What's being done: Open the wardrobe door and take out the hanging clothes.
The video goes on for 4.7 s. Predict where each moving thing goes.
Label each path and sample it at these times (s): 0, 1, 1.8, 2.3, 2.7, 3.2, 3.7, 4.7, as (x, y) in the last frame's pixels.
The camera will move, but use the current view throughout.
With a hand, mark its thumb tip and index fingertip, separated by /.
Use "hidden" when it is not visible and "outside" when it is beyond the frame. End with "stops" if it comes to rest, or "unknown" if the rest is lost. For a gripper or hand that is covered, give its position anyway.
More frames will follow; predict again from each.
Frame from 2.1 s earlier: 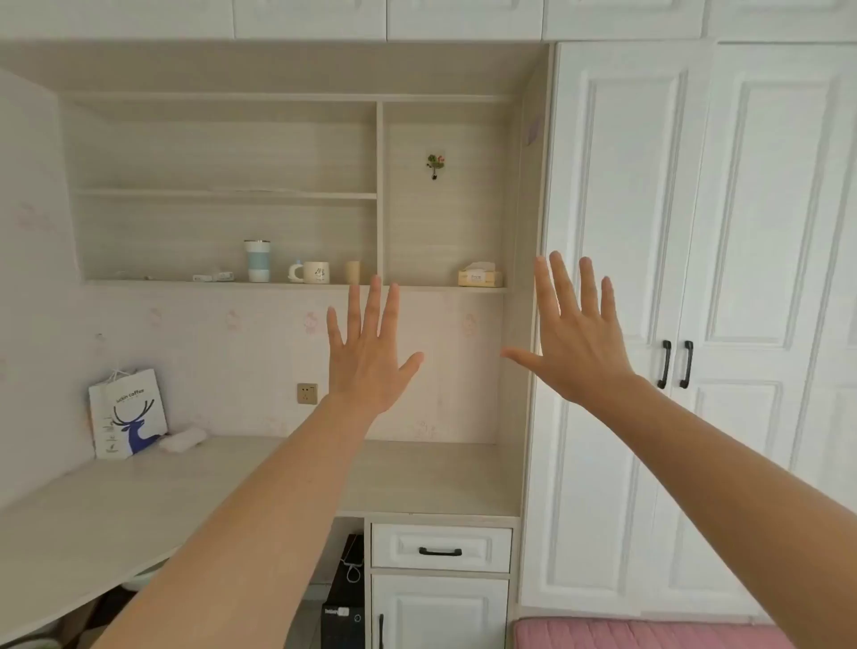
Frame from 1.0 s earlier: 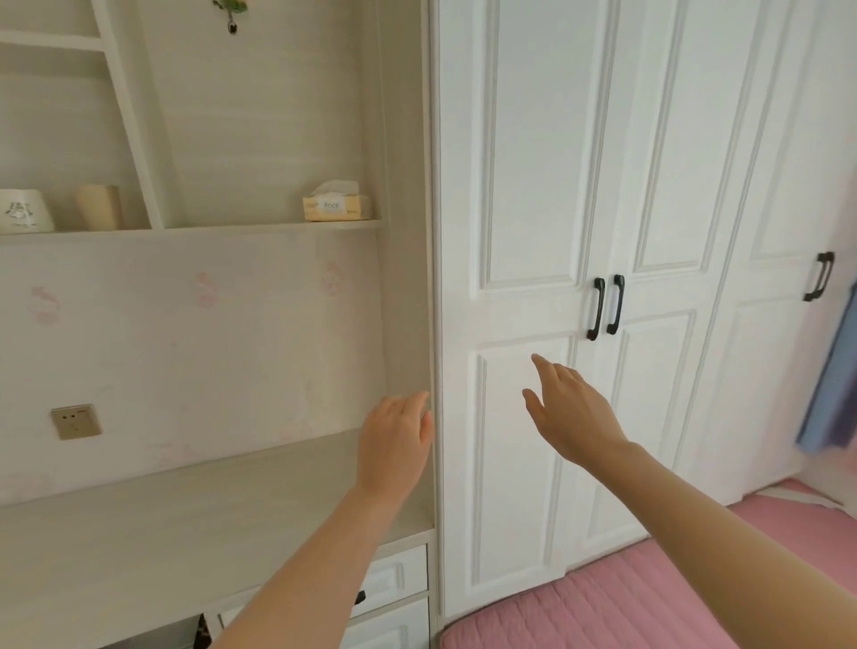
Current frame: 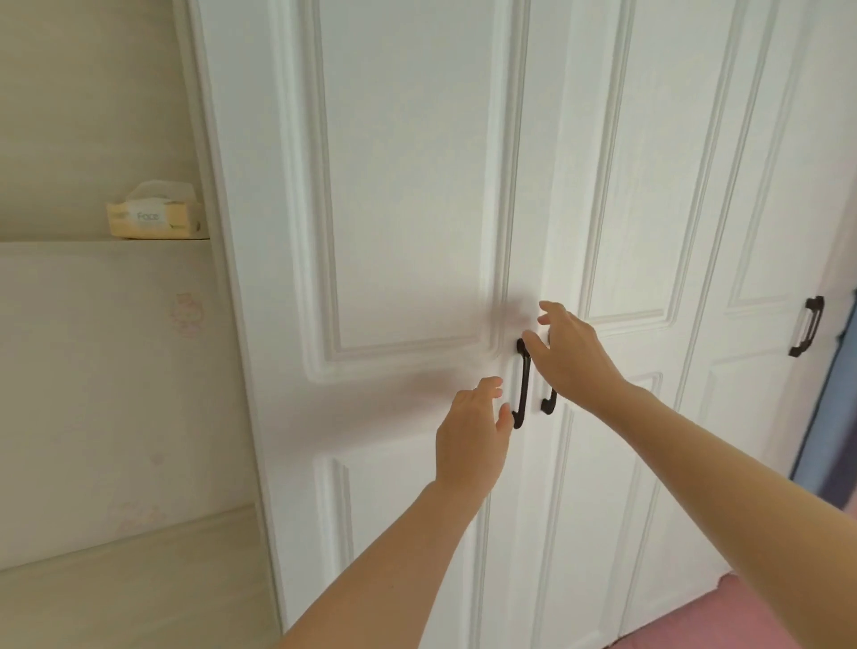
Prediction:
white wardrobe door with black handle: (395, 348) (397, 346) (416, 394) (310, 545) (205, 557) (195, 534) (207, 521) (79, 314)
left hand: (502, 402)/(500, 377) (537, 396)/(534, 378) (581, 505)/(589, 482) outside outside outside outside (386, 460)/(377, 429)
right hand: (529, 329)/(541, 303) (543, 284)/(546, 270) (622, 338)/(635, 316) (582, 564)/(627, 444) unknown

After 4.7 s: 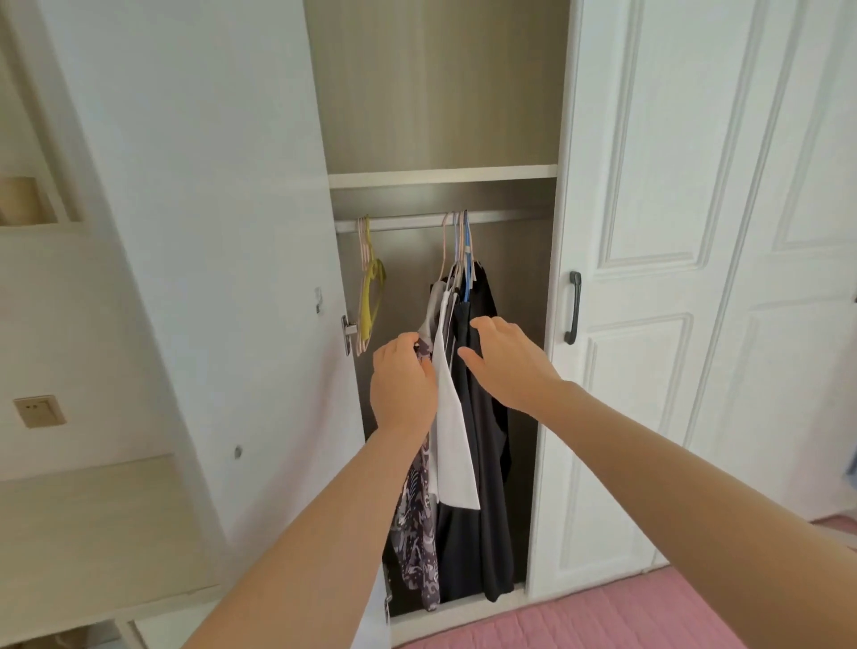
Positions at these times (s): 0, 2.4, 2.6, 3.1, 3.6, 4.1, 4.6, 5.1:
camouflage jacket and white shirt on hangers: (431, 462) (457, 393) (463, 408) (493, 477) outside outside outside hidden
left hand: (424, 354)/(418, 334) (446, 289)/(445, 279) (437, 283)/(451, 291) (463, 324)/(476, 324) (537, 465)/(519, 434) outside unknown
right hand: (462, 345)/(473, 326) (471, 293)/(469, 285) (474, 302)/(470, 298) (516, 347)/(505, 358) (543, 530)/(590, 552) unknown

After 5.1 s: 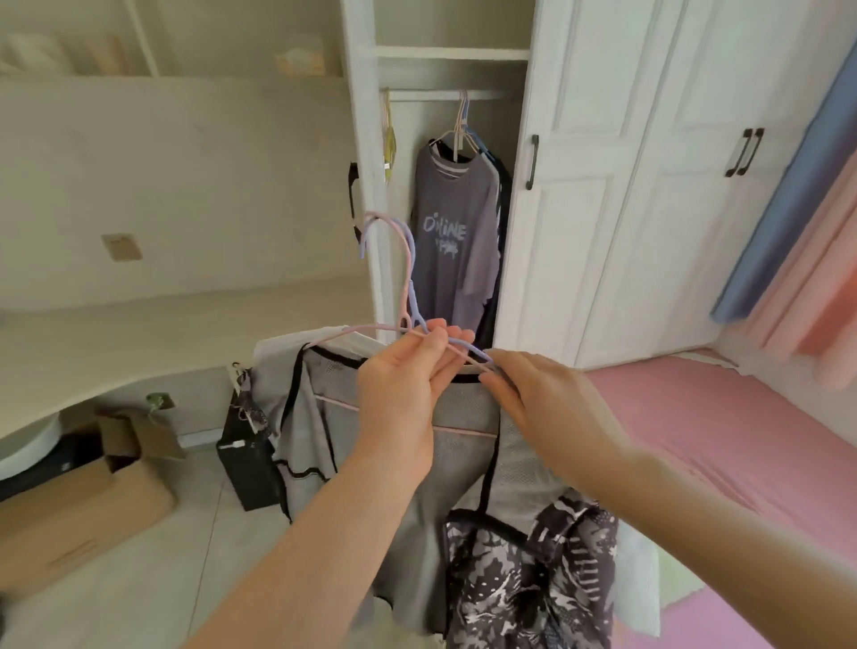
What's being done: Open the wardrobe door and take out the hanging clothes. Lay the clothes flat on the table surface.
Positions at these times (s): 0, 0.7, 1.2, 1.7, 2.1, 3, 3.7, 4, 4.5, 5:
camouflage jacket and white shirt on hangers: (455, 515) (121, 585) outside outside outside outside outside outside outside outside
left hand: (443, 337)/(449, 330) (73, 401)/(98, 389) outside outside outside outside outside outside outside outside
right hand: (482, 372)/(488, 374) (156, 392)/(199, 403) outside outside outside outside outside outside outside outside

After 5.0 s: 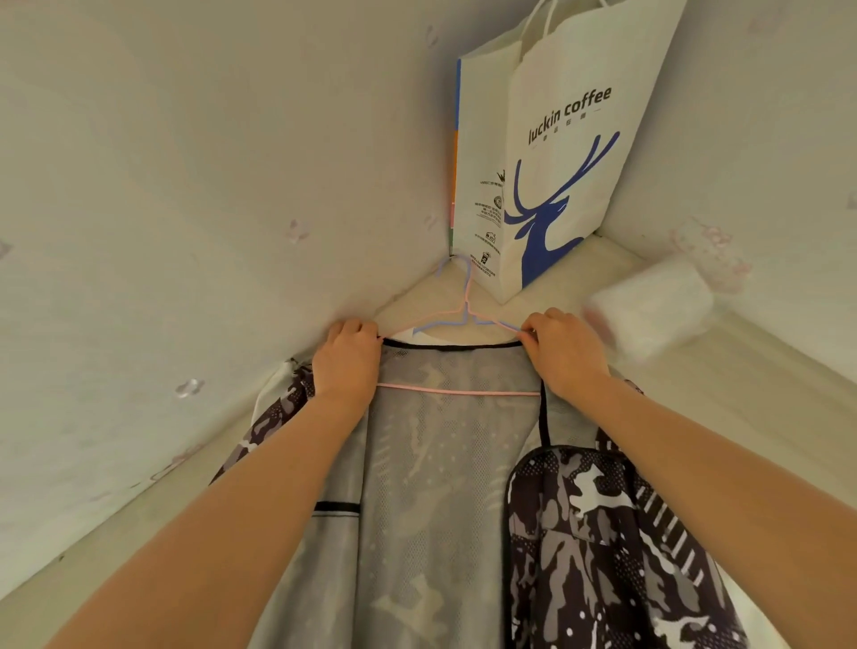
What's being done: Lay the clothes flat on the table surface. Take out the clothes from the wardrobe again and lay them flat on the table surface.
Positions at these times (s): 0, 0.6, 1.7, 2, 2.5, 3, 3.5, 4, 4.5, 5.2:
camouflage jacket and white shirt on hangers: (469, 515) (439, 544) outside outside outside outside hidden hidden hidden hidden
left hand: (374, 339)/(366, 341) (382, 432)/(379, 400) outside unknown
right hand: (523, 327)/(530, 330) (522, 425)/(535, 374) outside unknown

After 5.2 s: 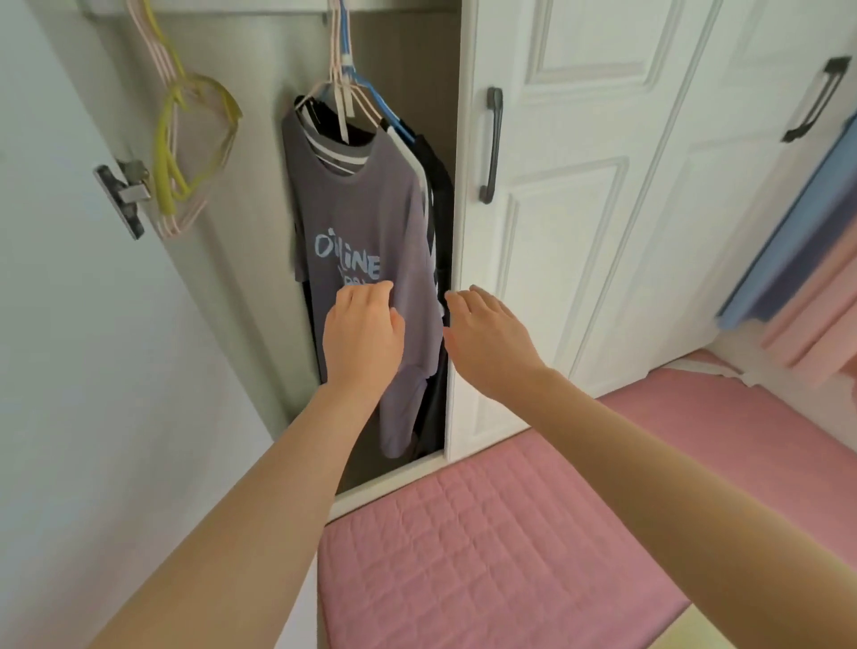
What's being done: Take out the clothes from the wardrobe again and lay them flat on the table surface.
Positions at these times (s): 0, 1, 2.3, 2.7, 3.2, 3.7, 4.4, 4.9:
purple printed shirt and gray striped top on hangers: (375, 268) (385, 298) (362, 271) (360, 285) (383, 392) (397, 595) outside outside
left hand: (389, 310)/(384, 286) (385, 171)/(380, 164) (293, 80)/(299, 80) (296, 107)/(306, 107) (280, 220)/(299, 221) (271, 430)/(298, 415) unknown
right hand: (453, 332)/(458, 308) (409, 177)/(408, 163) (358, 88)/(361, 91) (356, 111)/(350, 125) (367, 222)/(356, 233) (388, 455)/(365, 467) unknown

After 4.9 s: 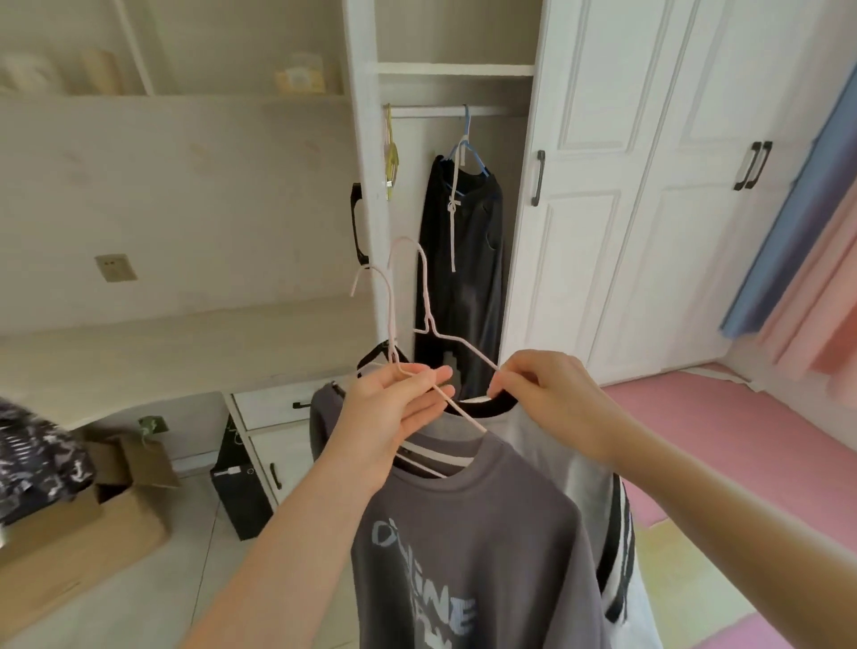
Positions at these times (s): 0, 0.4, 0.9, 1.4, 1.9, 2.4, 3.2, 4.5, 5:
purple printed shirt and gray striped top on hangers: (475, 549) (395, 561) (179, 631) outside outside outside outside outside outside
left hand: (433, 376)/(437, 373) (344, 384)/(348, 379) (102, 446)/(112, 436) outside outside outside outside outside outside
right hand: (502, 374)/(488, 394) (399, 400)/(394, 422) (198, 469)/(198, 482) outside outside outside outside outside outside

